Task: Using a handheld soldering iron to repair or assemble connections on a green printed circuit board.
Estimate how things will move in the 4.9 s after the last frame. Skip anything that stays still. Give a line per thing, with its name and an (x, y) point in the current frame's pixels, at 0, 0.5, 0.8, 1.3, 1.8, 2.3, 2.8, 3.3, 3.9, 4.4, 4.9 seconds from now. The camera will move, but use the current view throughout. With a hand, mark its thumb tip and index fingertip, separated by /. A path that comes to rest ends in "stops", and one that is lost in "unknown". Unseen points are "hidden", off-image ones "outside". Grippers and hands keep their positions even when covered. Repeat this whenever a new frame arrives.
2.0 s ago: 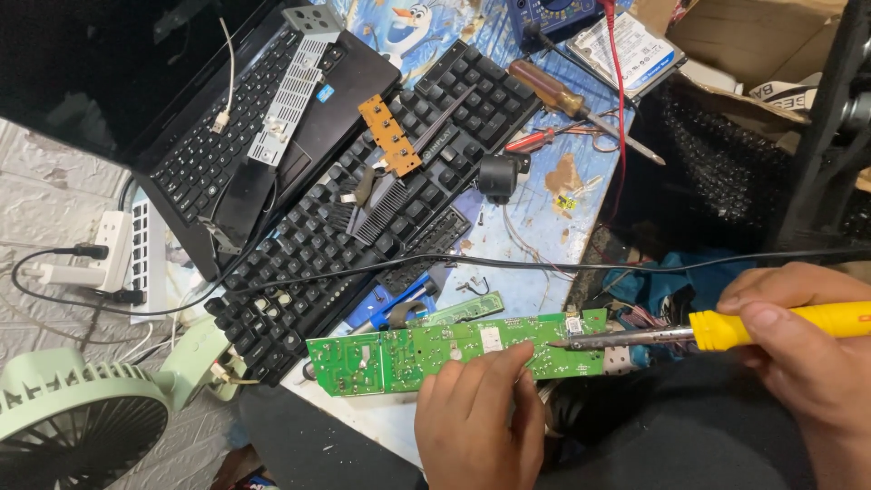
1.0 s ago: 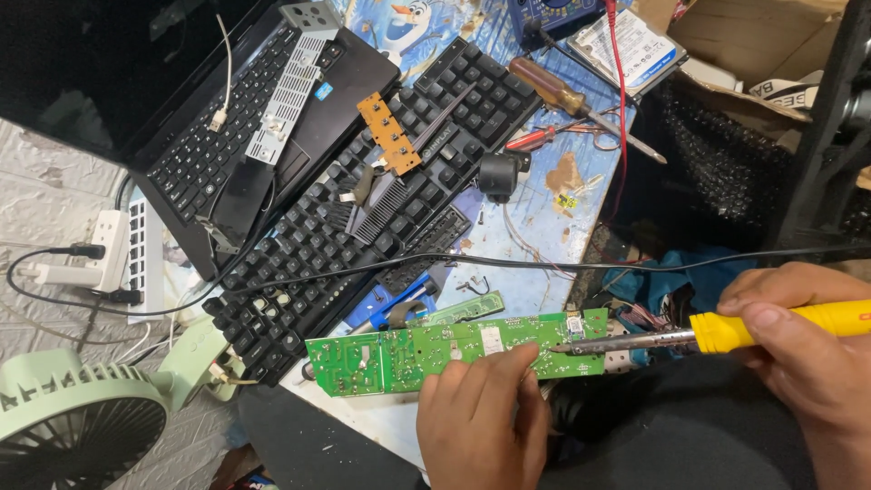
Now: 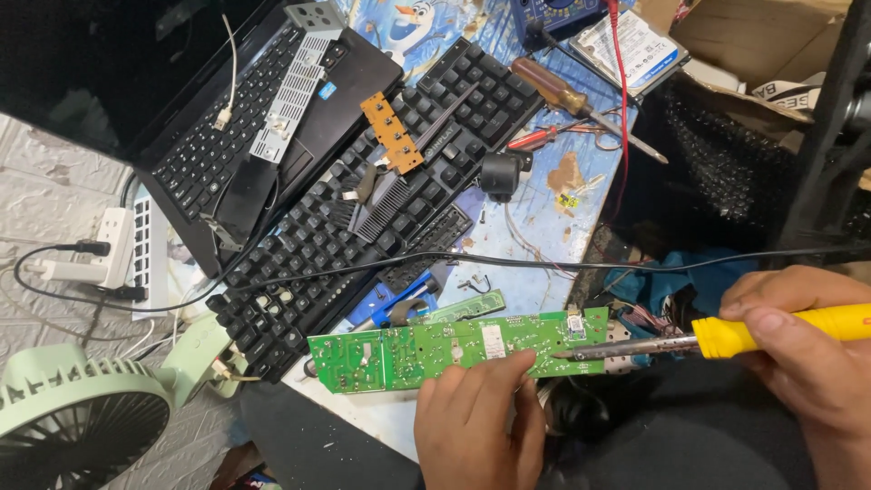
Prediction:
right hand: (746, 313)/(730, 314) (747, 311)/(727, 314) (746, 313)/(729, 315) (743, 314)/(727, 315) (764, 309)/(744, 312) (743, 316)/(725, 318) (744, 314)/(722, 317) (745, 312)/(727, 320) (750, 313)/(729, 318) (745, 310)/(727, 322) (770, 310)/(747, 311)

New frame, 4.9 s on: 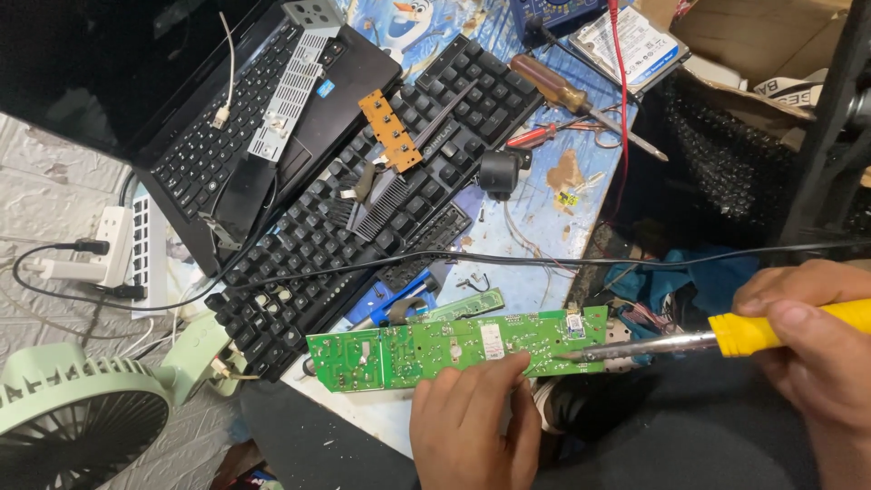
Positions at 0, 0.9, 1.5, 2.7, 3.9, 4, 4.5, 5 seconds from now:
yellow-handled soldering iron: (731, 335) (723, 332) (745, 357) (719, 342) stops
right hand: (770, 307)/(746, 308) (762, 308)/(744, 311) (786, 336)/(767, 324) (752, 322)/(736, 315) (761, 322)/(742, 317) (753, 319)/(740, 317) stops

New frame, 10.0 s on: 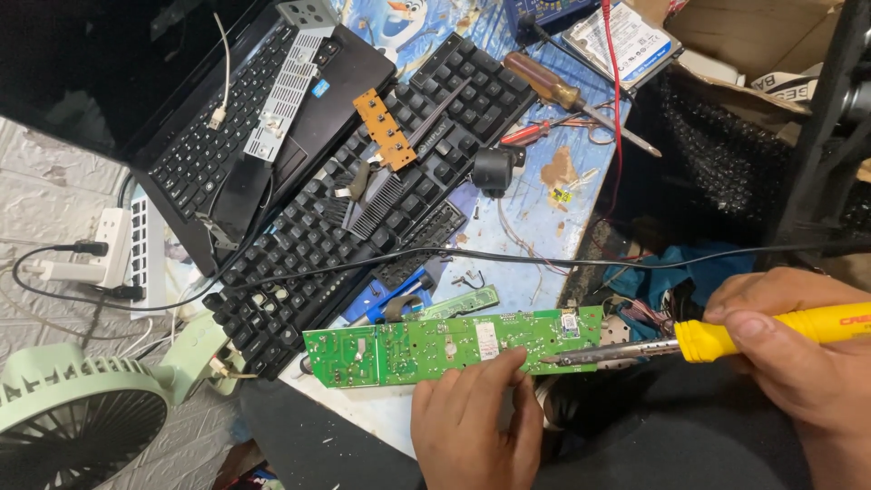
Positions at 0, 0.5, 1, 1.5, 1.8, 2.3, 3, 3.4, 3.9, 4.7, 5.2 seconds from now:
yellow-handled soldering iron: (704, 340) (708, 330) (711, 333) (706, 336) (705, 336) (708, 334) (711, 337) (717, 333) (741, 329) (722, 329) (719, 329)
left hand: (520, 374)/(523, 355) (522, 380)/(520, 362) (492, 400)/(507, 376) (495, 392)/(507, 373) (499, 393)/(508, 371) (502, 392)/(510, 371) (510, 385)/(512, 375) (514, 392)/(515, 377) (528, 391)/(532, 375) (528, 383)/(535, 373) (528, 383)/(534, 368)
right hand: (729, 312)/(717, 315) (747, 308)/(729, 313) (739, 306)/(728, 309) (736, 308)/(719, 316) (730, 308)/(715, 315) (739, 305)/(723, 313) (743, 311)/(728, 315) (754, 306)/(738, 307) (785, 292)/(766, 294) (733, 298)/(720, 311) (734, 298)/(719, 309)

